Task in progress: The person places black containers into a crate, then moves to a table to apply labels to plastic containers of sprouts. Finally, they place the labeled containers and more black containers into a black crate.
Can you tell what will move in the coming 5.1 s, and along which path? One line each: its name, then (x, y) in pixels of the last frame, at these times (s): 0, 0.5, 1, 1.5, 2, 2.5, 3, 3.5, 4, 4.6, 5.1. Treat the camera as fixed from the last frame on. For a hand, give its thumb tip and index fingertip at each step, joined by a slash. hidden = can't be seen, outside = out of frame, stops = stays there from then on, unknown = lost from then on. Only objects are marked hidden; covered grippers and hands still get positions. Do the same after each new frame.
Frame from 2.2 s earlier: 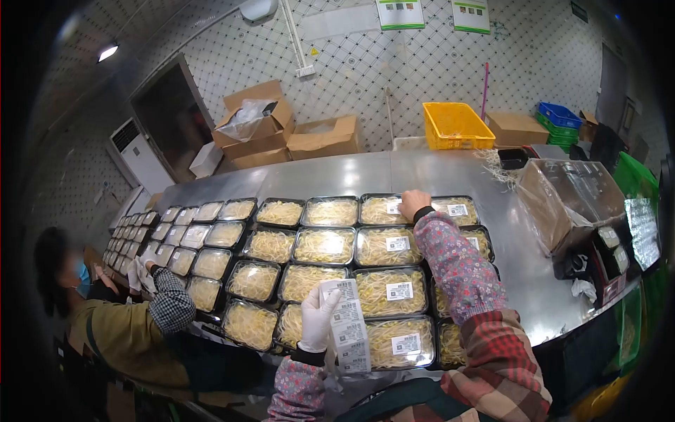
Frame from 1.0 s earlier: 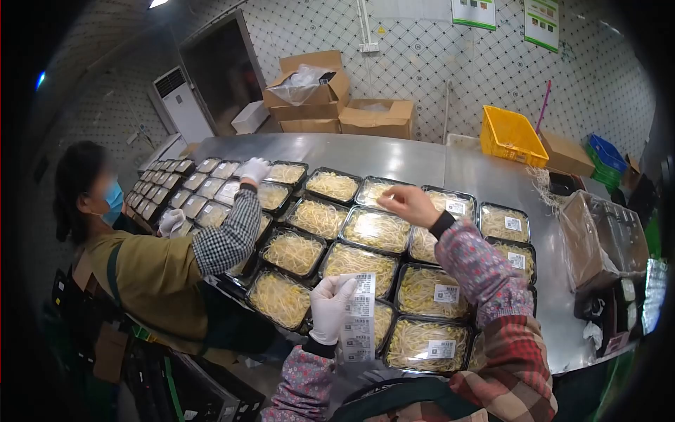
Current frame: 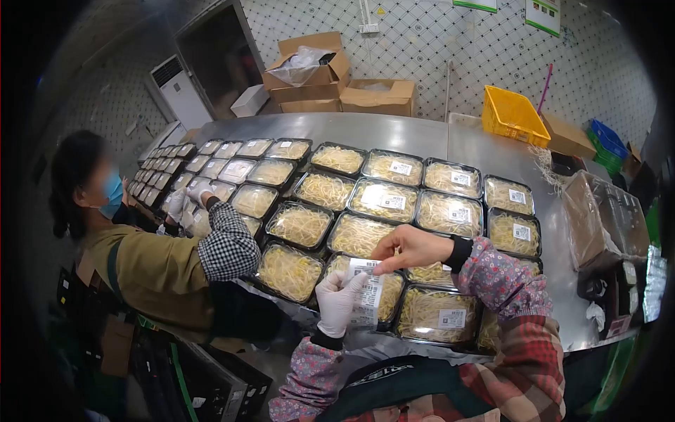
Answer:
strip of white labels: (365, 293) (359, 314) (352, 327) (329, 346) (340, 337) (275, 348) (271, 327) (285, 328) (286, 303) (294, 302) (293, 275)
white QR label: (364, 268) (375, 244) (377, 242) (377, 242) (377, 242) (377, 242) (377, 242) hidden hidden hidden hidden
white QR label: hidden hidden (350, 308) (368, 293) hidden hidden hidden hidden hidden (368, 290) (368, 290)
white QR label: hidden hidden hidden hidden (332, 324) (289, 275) stops
white QR label: hidden hidden hidden hidden hidden hidden (253, 314) (295, 224) (301, 226) stops
left hand: (363, 278)/(360, 273) (348, 305)/(350, 296) (350, 316)/(346, 313) (322, 337)/(324, 331) (333, 330)/(331, 333) (269, 339)/(274, 334) (266, 320)/(268, 315) (279, 324)/(286, 323) (277, 296)/(278, 292) (291, 297)/(295, 288) (289, 263)/(289, 260)
right hand: (377, 265)/(378, 262) (377, 243)/(387, 239) (358, 306)/(361, 302) (367, 296)/(382, 288) (340, 327)/(344, 321) (286, 273)/(294, 271) (263, 318)/(268, 312) (300, 220)/(302, 215) (279, 278)/(284, 271) (334, 188)/(336, 186) (295, 257)/(298, 255)

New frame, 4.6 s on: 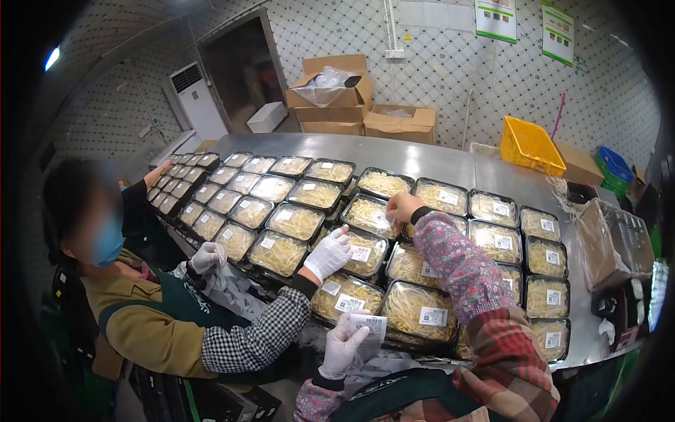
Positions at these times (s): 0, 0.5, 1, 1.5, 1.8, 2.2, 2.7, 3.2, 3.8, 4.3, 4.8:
strip of white labels: (368, 331) (367, 304) (368, 327) (365, 328) (364, 332) (352, 330) (342, 332) (309, 349) (290, 346) (300, 332) (292, 321)
white QR label: hidden (360, 286) (395, 178) (392, 186) (392, 186) (392, 186) (392, 186) (392, 186) hidden hidden hidden
white QR label: hidden hidden hidden hidden hidden hidden (326, 318) (277, 248) stops
left hand: (366, 327)/(368, 317) (363, 292)/(362, 288) (367, 316)/(366, 307) (363, 317)/(364, 312) (360, 322)/(362, 316) (343, 321)/(348, 313) (334, 322)/(335, 319) (305, 344)/(305, 340) (283, 339)/(283, 335) (295, 327)/(299, 322) (287, 316)/(289, 313)
right hand: (390, 215)/(390, 213) (377, 286)/(374, 283) (401, 175)/(403, 175) (400, 180)/(405, 169) (391, 203)/(392, 192) (395, 212)/(395, 197) (342, 316)/(341, 311) (279, 243)/(284, 245) (269, 265)/(279, 255) (298, 211)/(302, 210) (291, 219)/(301, 212)

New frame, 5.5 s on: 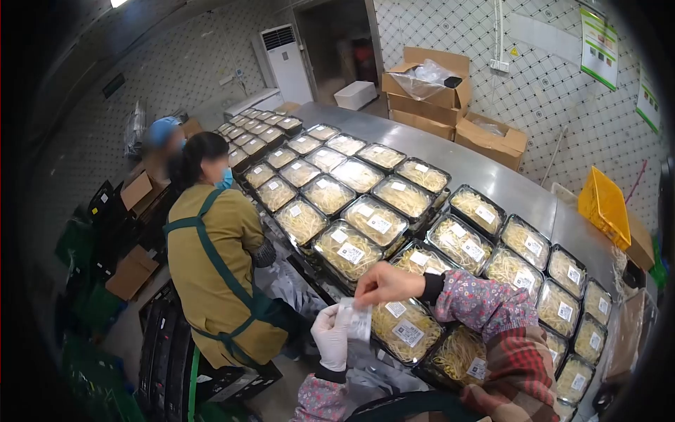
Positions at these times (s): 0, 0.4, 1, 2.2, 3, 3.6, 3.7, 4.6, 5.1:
strip of white labels: (354, 320) (357, 336) (354, 341) (370, 342) (236, 266) (243, 263) (244, 263) (258, 258) (257, 230)
white QR label: (353, 306) (411, 194) (408, 197) (408, 197) (408, 197) (408, 197) (408, 197) (408, 197) hidden
white QR label: hidden hidden hidden (434, 193) (427, 175) stops
left hand: (347, 310)/(344, 307) (350, 333)/(350, 330) (345, 338)/(345, 337) (369, 330)/(365, 321) (218, 249)/(219, 245) (232, 249)/(234, 245) (234, 249)/(235, 245) (249, 245)/(251, 239) (256, 226)/(257, 221)
right hand: (361, 301)/(360, 298) (413, 191)/(416, 191) (409, 211)/(414, 207) (446, 192)/(446, 194) (433, 176)/(435, 178) (433, 174)/(435, 175) (432, 175)/(435, 175) (435, 146)/(436, 145) (257, 224)/(262, 222)

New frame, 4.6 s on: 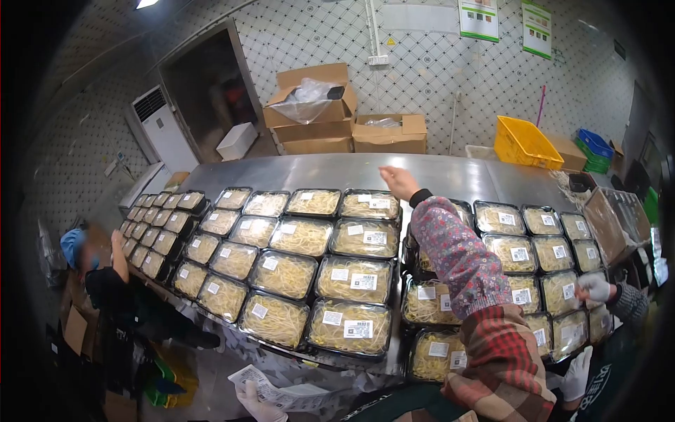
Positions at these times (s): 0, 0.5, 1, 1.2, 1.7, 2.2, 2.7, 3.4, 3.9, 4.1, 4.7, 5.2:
strip of white labels: (266, 390) (246, 365) (237, 375) (227, 368) (229, 357) (247, 354) (242, 326) (243, 309) (259, 300) (252, 300) (236, 296) (190, 300)
white QR label: hidden (242, 355) (242, 331) (278, 313) (279, 321) stops
white QR label: hidden hidden hidden hidden hidden hidden hidden (297, 236) (285, 233) (279, 232) hidden hidden
white QR label: hidden hidden hidden hidden hidden hidden hidden hidden (266, 234) (313, 194) (317, 201) (317, 201)
left hand: (246, 383)/(240, 374) (242, 362)/(238, 355) (242, 372)/(242, 358) (226, 361)/(227, 353) (224, 347)/(227, 341) (247, 340)/(252, 333) (238, 312)/(240, 307) (241, 295)/(245, 289) (260, 277)/(265, 275) (251, 278)/(256, 276) (231, 277)/(231, 277) (187, 287)/(190, 281)
right hand: (382, 170)/(379, 168) (247, 365)/(249, 358) (238, 335)/(239, 334) (273, 316)/(280, 316) (276, 324)/(287, 316) (282, 273)/(286, 270) (270, 271)/(283, 260) (303, 236)/(314, 231) (271, 232)/(274, 234) (315, 192)/(319, 192) (242, 242)/(249, 237) (263, 196)/(269, 196)

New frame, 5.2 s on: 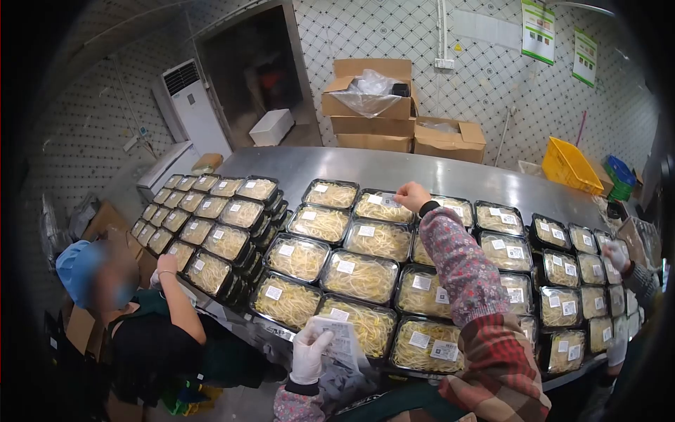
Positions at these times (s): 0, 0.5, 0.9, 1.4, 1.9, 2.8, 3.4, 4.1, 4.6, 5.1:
strip of white labels: (337, 348) (333, 329) (347, 329) (348, 343) (343, 337) (323, 359) (317, 378) (320, 382) (320, 383) (308, 379)
white QR label: hidden hidden (343, 307) (389, 239) (386, 241) (380, 247) (380, 247) (380, 247) hidden hidden
left hand: (330, 329)/(331, 319) (325, 315)/(325, 308) (340, 310)/(337, 315) (344, 333)/(347, 325) (340, 329)/(336, 321) (321, 349)/(323, 345) (314, 371)/(319, 368) (317, 372)/(316, 371) (320, 382)/(325, 375) (306, 377)/(308, 368)
right hand: (395, 198)/(398, 198) (399, 201)/(408, 197) (357, 312)/(355, 304) (391, 234)/(393, 233) (371, 260)/(377, 253) (366, 281)/(375, 266) (365, 332)/(370, 328) (341, 360)/(349, 342) (319, 258)/(324, 257) (305, 260)/(310, 254)

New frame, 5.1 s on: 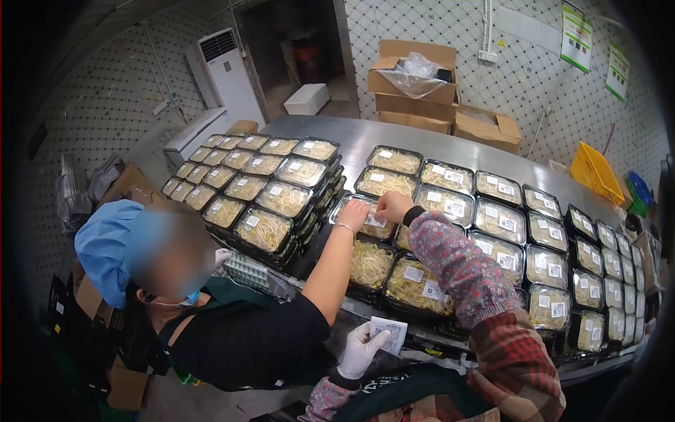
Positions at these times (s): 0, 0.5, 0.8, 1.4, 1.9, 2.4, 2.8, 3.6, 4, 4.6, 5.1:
strip of white labels: (387, 335) (383, 325) (384, 336) (365, 337) (392, 320) (395, 290) (408, 284) (395, 288) (382, 297) (381, 318) (331, 307)
white QR label: hidden (379, 309) (382, 268) (366, 265) (366, 265) (366, 265) (366, 265) (366, 265) (366, 265) hidden hidden
white QR label: hidden hidden hidden hidden hidden hidden (397, 262) (402, 156) (403, 159) hidden hidden
left hand: (386, 333)/(388, 324) (380, 311)/(379, 311) (384, 330)/(387, 325) (362, 327)/(363, 321) (387, 314)/(389, 310) (386, 285)/(384, 277) (394, 265)/(393, 265) (401, 295)/(395, 284) (389, 304)/(384, 294) (385, 317)/(377, 303) (334, 309)/(340, 306)
right hand: (377, 218)/(382, 213) (393, 311)/(392, 307) (388, 260)/(390, 262) (373, 259)/(380, 248) (412, 185)/(414, 185) (402, 182)/(408, 167) (410, 260)/(406, 258) (405, 152)/(406, 152) (410, 158)/(410, 154) (402, 157)/(395, 148) (416, 186)/(398, 173)

